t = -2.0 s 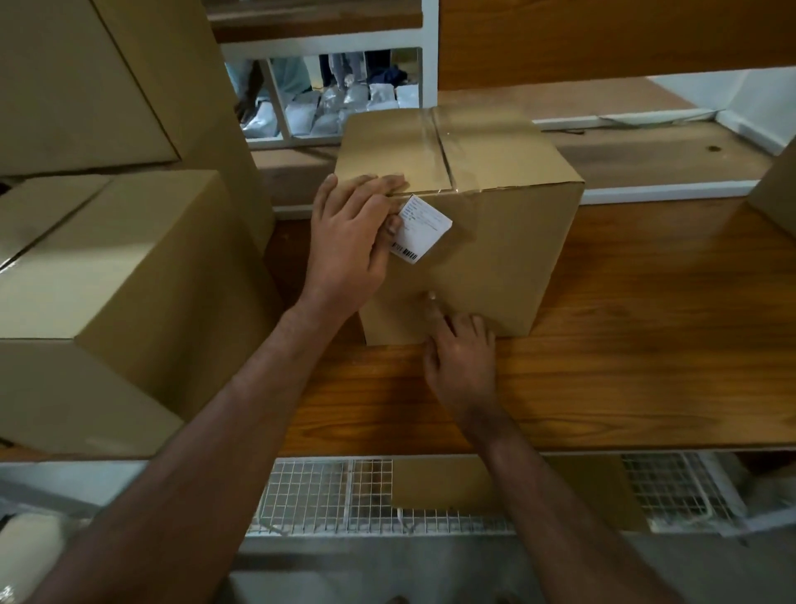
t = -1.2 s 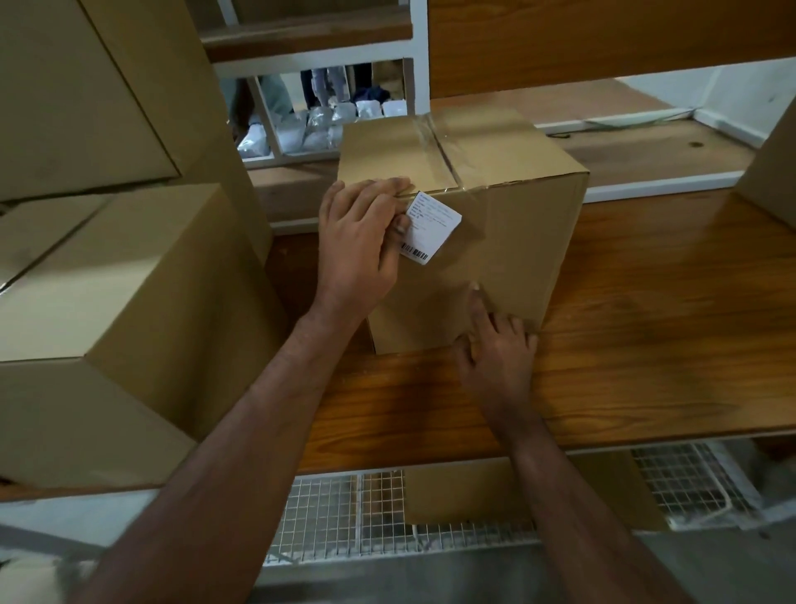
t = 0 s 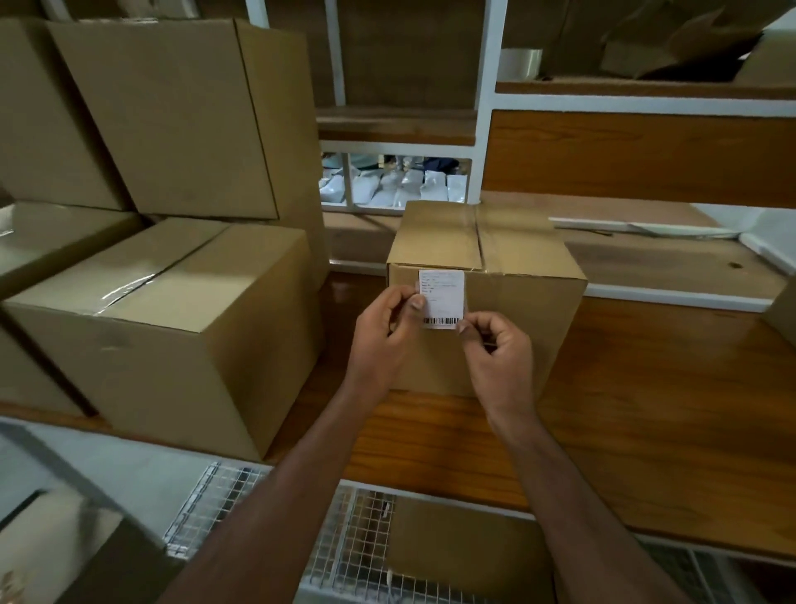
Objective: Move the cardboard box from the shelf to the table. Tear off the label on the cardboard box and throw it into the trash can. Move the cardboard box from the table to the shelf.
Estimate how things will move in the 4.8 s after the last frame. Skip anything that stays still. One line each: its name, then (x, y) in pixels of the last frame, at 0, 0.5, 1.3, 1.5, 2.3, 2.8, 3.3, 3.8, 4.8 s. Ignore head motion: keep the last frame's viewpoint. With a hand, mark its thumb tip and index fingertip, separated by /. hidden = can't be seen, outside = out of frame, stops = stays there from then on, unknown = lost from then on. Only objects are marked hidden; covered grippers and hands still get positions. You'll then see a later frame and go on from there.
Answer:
taped cardboard box: (483, 293) (483, 293) (483, 293) (483, 293) (483, 293) (483, 293) (483, 293) (483, 293) (471, 305)
white barcode label: (442, 299) (450, 351) (363, 418) (300, 429) outside outside hidden hidden hidden
left hand: (419, 299)/(426, 300) (405, 362)/(404, 333) (326, 409)/(335, 409) (235, 428)/(246, 419) outside outside outside (100, 398)/(117, 382) (409, 302)/(383, 285)
right hand: (462, 323)/(459, 320) (470, 377)/(470, 381) (392, 434)/(389, 433) (329, 444)/(331, 446) outside outside outside (168, 425)/(158, 424) (522, 335)/(544, 309)

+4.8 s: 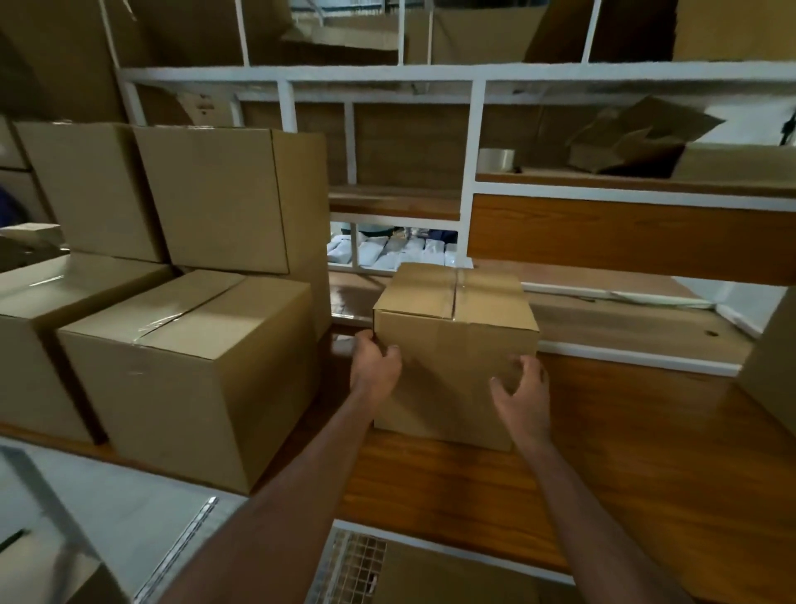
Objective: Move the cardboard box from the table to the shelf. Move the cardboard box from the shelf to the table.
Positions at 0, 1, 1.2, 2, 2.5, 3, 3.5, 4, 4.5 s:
taped cardboard box: (454, 355) (395, 323) (395, 323) (391, 322) (373, 320) stops
left hand: (394, 346)/(373, 331) (364, 322)/(326, 299) (360, 322)/(329, 301) (371, 332)/(366, 318) (494, 358)/(499, 351) outside outside outside outside
right hand: (492, 380)/(512, 358) (402, 336)/(420, 323) (397, 338)/(414, 324) (399, 351)/(410, 329) (544, 385)/(552, 369) outside outside outside outside

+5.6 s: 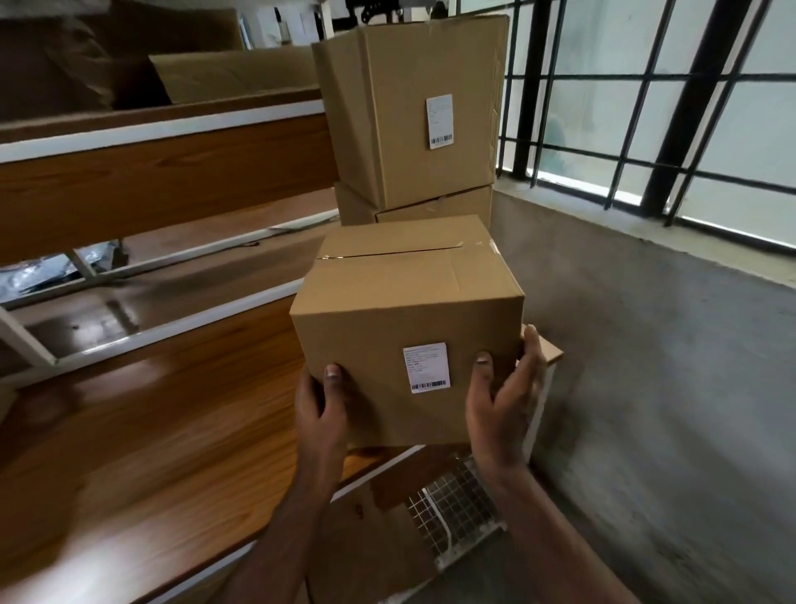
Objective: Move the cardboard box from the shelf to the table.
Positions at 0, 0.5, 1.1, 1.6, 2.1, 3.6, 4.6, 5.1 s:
taped cardboard box: (408, 330) (283, 374) (87, 405) (86, 401) (53, 414) (27, 412) stops
white barcode label: (427, 367) (258, 401) (37, 425) (69, 440) (39, 456) (46, 453) stops
left hand: (330, 367)/(324, 348) (131, 417)/(132, 389) outside outside outside outside stops
right hand: (484, 350)/(523, 325) (302, 397)/(353, 354) (106, 389)/(145, 353) (132, 403)/(170, 367) (97, 449)/(118, 400) (66, 442)/(74, 411) (59, 445)/(79, 417) (65, 450)/(73, 443)

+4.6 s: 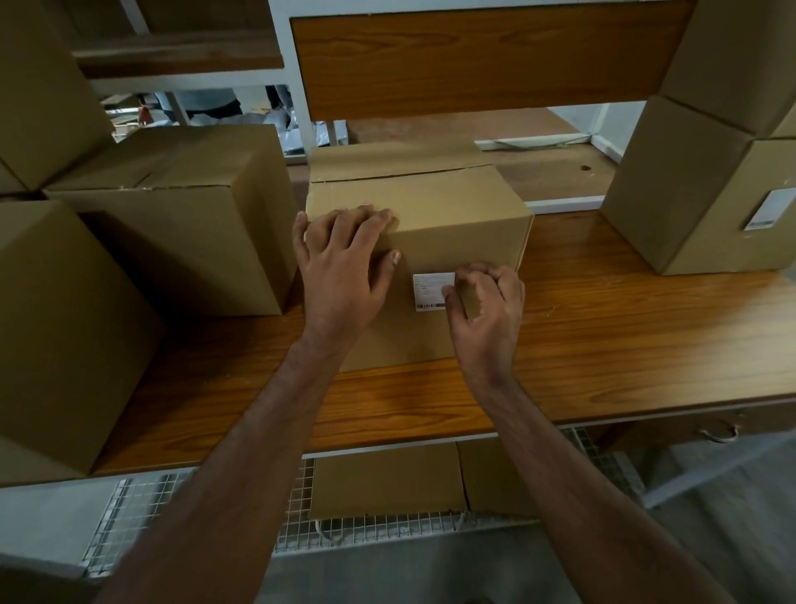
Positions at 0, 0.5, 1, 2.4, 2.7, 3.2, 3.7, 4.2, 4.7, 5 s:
taped cardboard box: (417, 249) (417, 249) (417, 249) (417, 249) (417, 249) (417, 249) (417, 249) (418, 258) (444, 186) (432, 48)
white barcode label: (433, 291) (431, 295) (426, 310) (397, 314) (360, 255) (364, 270) (352, 282) (366, 309) (372, 215) (327, 78)
left hand: (394, 250)/(378, 209) (394, 251)/(379, 211) (390, 254)/(378, 209) (371, 291)/(374, 296) (331, 237)/(334, 218) (337, 249)/(343, 231) (323, 270)/(327, 265) (340, 300)/(347, 301) (337, 204)/(352, 201) (275, 53)/(295, 42)
right hand: (448, 287)/(466, 269) (449, 294)/(457, 290) (446, 316)/(447, 315) (429, 316)/(446, 279) (438, 313)/(449, 275) (424, 345)/(419, 297) (465, 311)/(471, 289) (472, 309)/(494, 281) (498, 215)/(535, 176) (493, 87)/(550, 17)

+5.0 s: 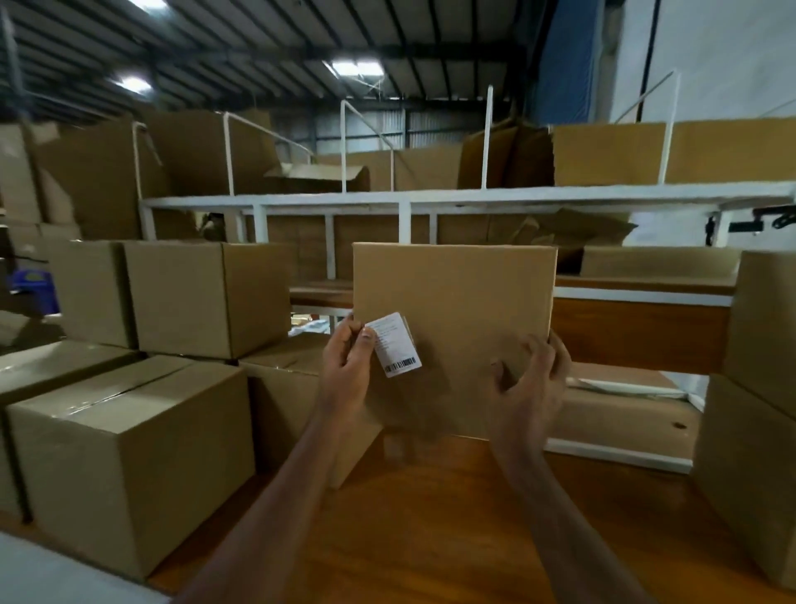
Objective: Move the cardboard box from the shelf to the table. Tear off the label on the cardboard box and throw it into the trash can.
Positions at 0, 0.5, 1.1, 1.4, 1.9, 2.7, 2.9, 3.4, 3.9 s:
taped cardboard box: (453, 339) (338, 294) (279, 306) (278, 302) (259, 303) stops
white barcode label: (393, 345) (283, 295) (248, 306) (249, 309) (220, 343) outside outside outside hidden
left hand: (368, 333)/(378, 331) (257, 289)/(266, 291) (230, 303)/(235, 306) (232, 303)/(238, 305) (198, 339)/(208, 339) outside outside outside outside
right hand: (494, 362)/(525, 334) (376, 324)/(394, 295) (308, 332)/(318, 309) (310, 342)/(321, 311) (241, 356)/(243, 351) outside outside outside outside

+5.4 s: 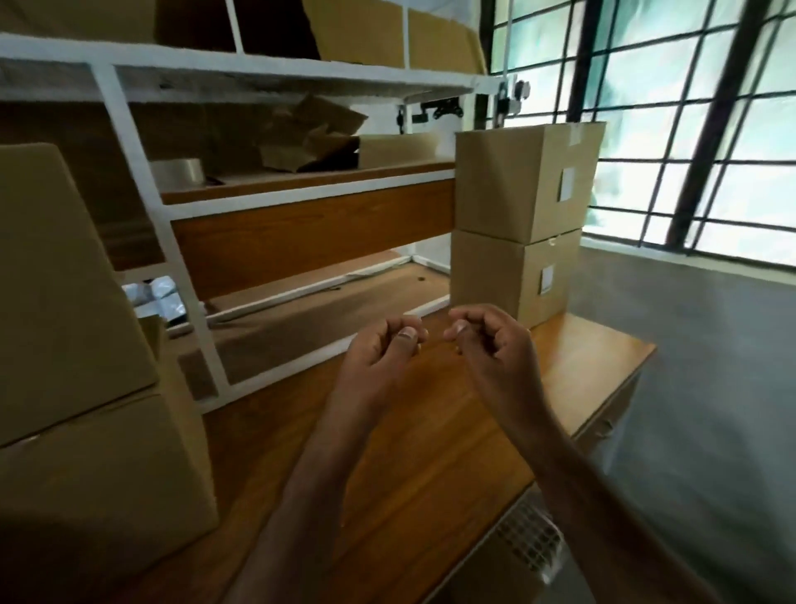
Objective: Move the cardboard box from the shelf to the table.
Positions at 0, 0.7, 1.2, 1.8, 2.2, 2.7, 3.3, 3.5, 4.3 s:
taped cardboard box: (525, 181) (525, 181) (538, 182) (544, 182) (547, 168) (434, 220) (346, 363) (348, 366) (351, 375)
left hand: (408, 325)/(423, 322) (552, 247)/(555, 242) (556, 221)/(525, 205) (563, 215)/(522, 202) (554, 206)/(511, 191) (423, 273)/(385, 262) (325, 439)/(290, 438) (317, 431)/(274, 436) (325, 426)/(279, 422)
right hand: (461, 322)/(450, 311) (587, 244)/(583, 239) (574, 197)/(586, 188) (579, 190)/(585, 188) (580, 191)/(600, 180) (489, 240)/(514, 220) (405, 375)/(424, 345) (403, 380)/(423, 343) (408, 412)/(428, 368)

